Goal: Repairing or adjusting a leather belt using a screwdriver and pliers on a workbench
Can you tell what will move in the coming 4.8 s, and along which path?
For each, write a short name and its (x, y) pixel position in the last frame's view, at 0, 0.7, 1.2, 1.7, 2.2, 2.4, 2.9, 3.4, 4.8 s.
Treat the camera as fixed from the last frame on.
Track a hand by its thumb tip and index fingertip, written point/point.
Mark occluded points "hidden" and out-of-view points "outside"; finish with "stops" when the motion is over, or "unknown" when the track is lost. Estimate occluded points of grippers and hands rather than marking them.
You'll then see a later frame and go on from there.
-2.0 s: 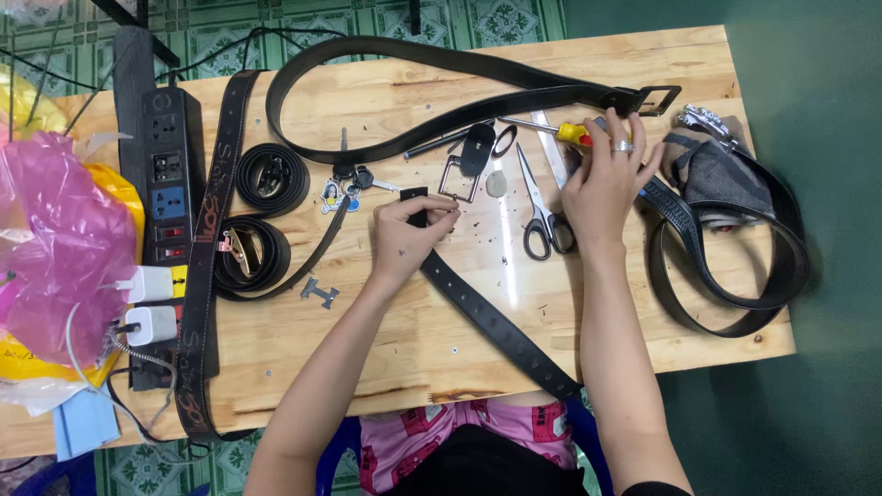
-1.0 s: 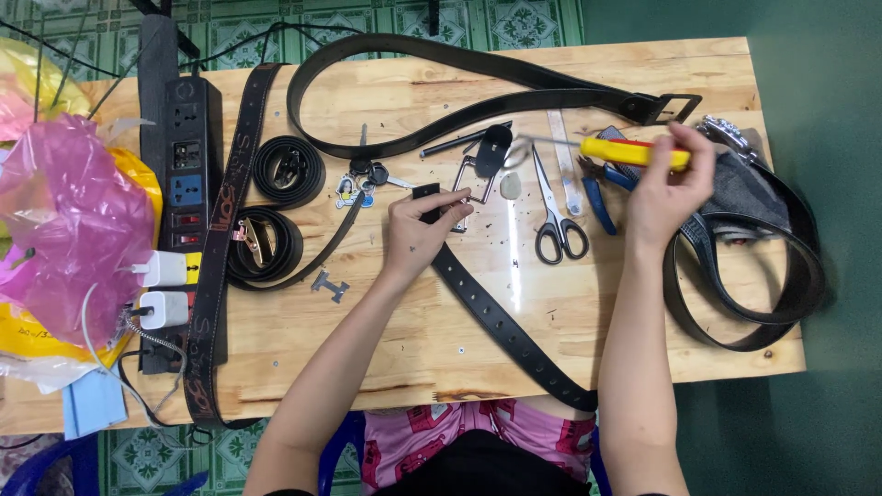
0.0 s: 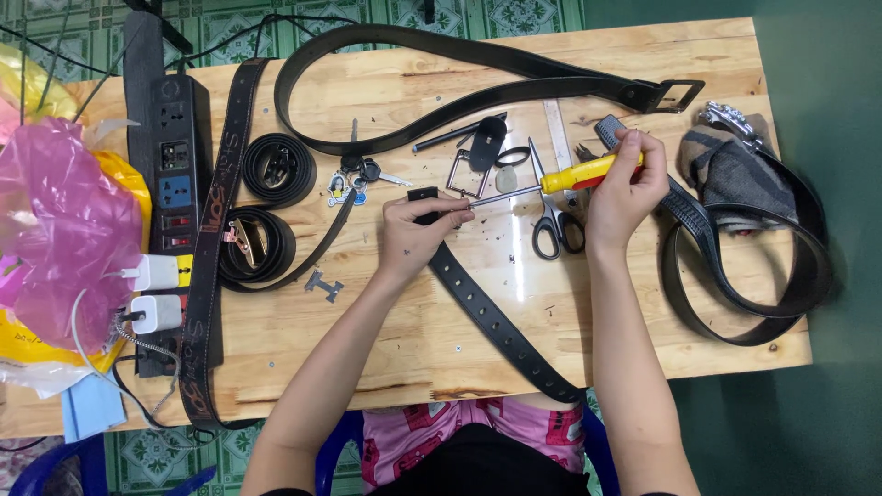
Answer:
yellow and red screwdriver: (562, 180) (558, 181) (559, 181) (554, 179) (551, 175) (554, 173) (554, 151) stops
left hand: (474, 213)/(470, 200) (469, 210)/(465, 199) (469, 211)/(463, 200) (467, 208)/(463, 200) (465, 203)/(459, 197) (466, 204)/(460, 197) (467, 204)/(463, 196) (461, 201)/(455, 190) (471, 205)/(465, 195)
right hand: (639, 133)/(621, 134) (632, 133)/(616, 135) (627, 131)/(615, 138) (604, 137)/(598, 145) (603, 133)/(599, 130) (612, 149)/(609, 123) (528, 176)/(552, 133) (513, 177)/(540, 135) (512, 177)/(530, 135)

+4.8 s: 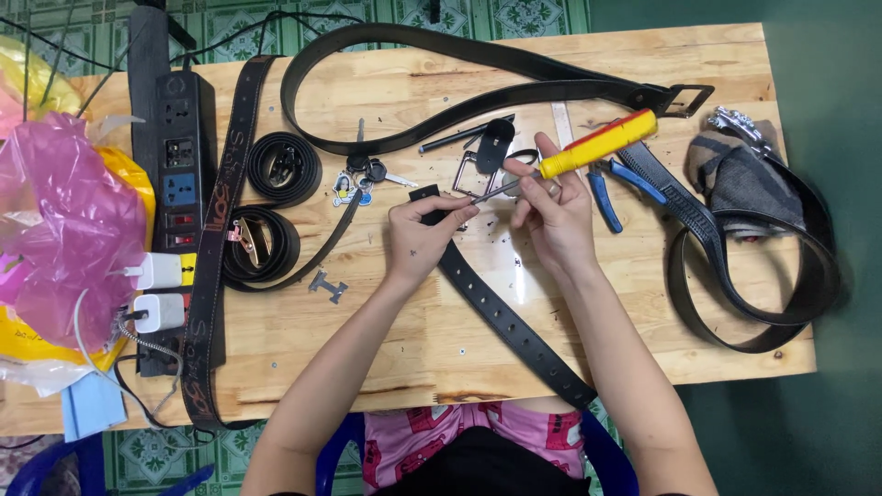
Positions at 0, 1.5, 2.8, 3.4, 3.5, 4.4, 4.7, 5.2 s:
yellow and red screwdriver: (566, 160) (573, 174) (543, 182) stops
right hand: (520, 180)/(539, 139) (532, 184)/(551, 157) (484, 208)/(521, 202) stops

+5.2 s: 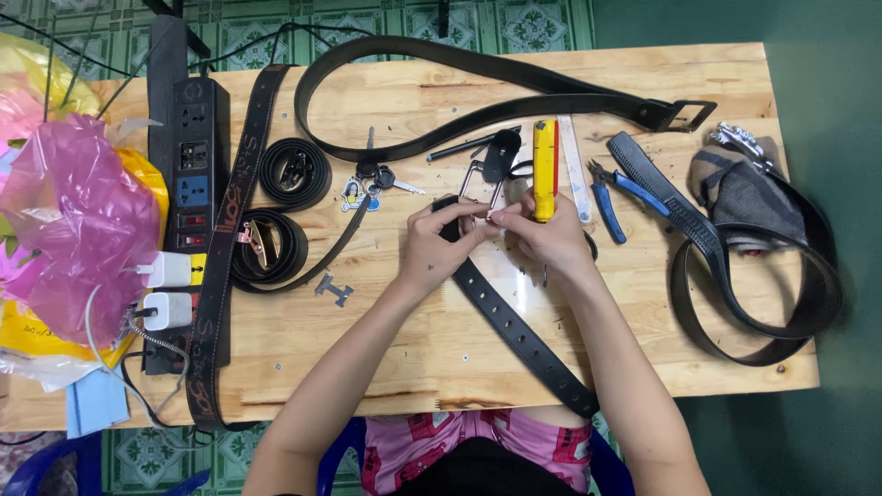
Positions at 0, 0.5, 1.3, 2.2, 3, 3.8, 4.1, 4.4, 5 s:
yellow and red screwdriver: (544, 189) (542, 189) (549, 178) (592, 169) (589, 180) stops
black leather belt strap with punched holes: (511, 328) (510, 324) (499, 319) (502, 321) (495, 325) (517, 310) (516, 306) (516, 308) (526, 310)
left hand: (497, 227)/(491, 209) (495, 221)/(493, 208) (473, 208)/(474, 201) (473, 205)/(475, 200) (481, 226)/(490, 192) (476, 211)/(468, 202) (471, 204)/(477, 197) (474, 207)/(478, 196) (484, 222)/(482, 198)
right hand: (492, 217)/(526, 210) (493, 217)/(523, 209) (494, 191)/(532, 196) (579, 180)/(601, 162) (480, 228)/(478, 222) (487, 222)/(495, 220) (490, 216)/(487, 214) stops

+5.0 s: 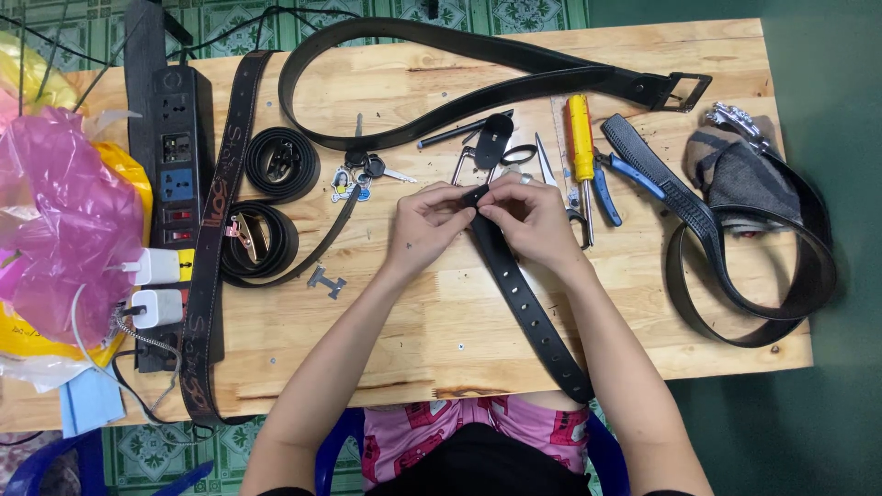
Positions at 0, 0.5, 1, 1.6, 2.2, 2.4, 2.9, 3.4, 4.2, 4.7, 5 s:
black leather belt strap with punched holes: (521, 298) (519, 296) (528, 297) (526, 293) (541, 300) (543, 300) (543, 297) (544, 301) (543, 299) (537, 296) (531, 295)
left hand: (477, 210)/(475, 185) (466, 213)/(466, 193) (478, 212)/(480, 186) (469, 205)/(467, 182) (466, 203)/(466, 213) (463, 202)/(466, 217) (466, 200)/(472, 214) (468, 211)/(484, 223) (460, 204)/(470, 221) (467, 204)/(476, 207) (475, 209)/(479, 191)
right hand: (480, 208)/(480, 204) (474, 213)/(484, 194) (479, 207)/(481, 188) (489, 219)/(484, 193) (492, 204)/(483, 213) (488, 206)/(482, 212) (495, 202)/(491, 206) (487, 216)/(483, 214) (511, 191)/(516, 167) (482, 224)/(484, 222) (480, 218)/(486, 208)

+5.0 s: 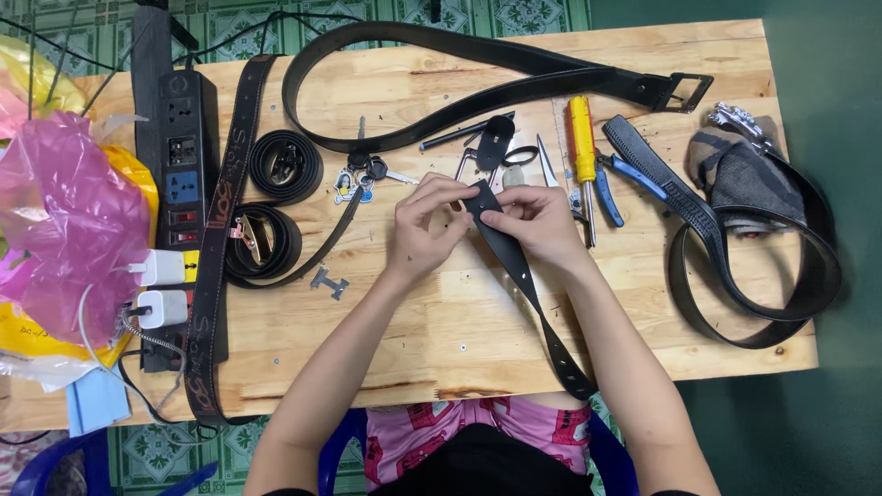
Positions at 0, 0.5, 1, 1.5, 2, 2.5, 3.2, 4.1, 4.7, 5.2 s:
black leather belt strap with punched holes: (532, 296) (531, 297) (528, 298) (524, 300) (529, 302) (519, 285) (503, 243) (512, 296) (510, 290) (518, 293)
left hand: (476, 210)/(479, 193) (479, 207)/(477, 189) (476, 216)/(467, 173) (462, 229)/(461, 199) (464, 230)/(464, 208) (480, 234)/(473, 212) (472, 229)/(469, 226) (438, 148)/(444, 149) (488, 187)/(484, 188) (487, 183)/(493, 176)
right hand: (481, 219)/(487, 209) (479, 217)/(481, 208) (492, 202)/(498, 202) (493, 200)/(495, 206) (493, 201)/(492, 200) (499, 206)/(505, 213) (508, 191)/(504, 189) (477, 245)/(477, 186) (495, 185)/(501, 159) (493, 192)/(495, 164)

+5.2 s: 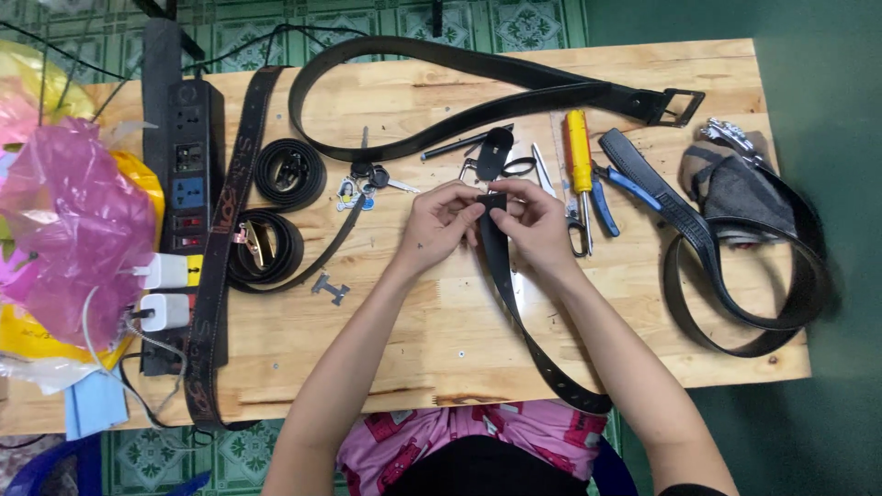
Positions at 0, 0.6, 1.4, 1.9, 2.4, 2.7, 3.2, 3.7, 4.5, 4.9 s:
right hand: (488, 212)/(491, 185) (504, 208)/(489, 211) (491, 214)/(487, 209) (497, 220)/(493, 213) (505, 216)/(495, 204) (504, 207)/(495, 200) (522, 187)/(521, 182) (494, 216)/(495, 218) (493, 212)/(489, 215) (490, 216)/(493, 222)

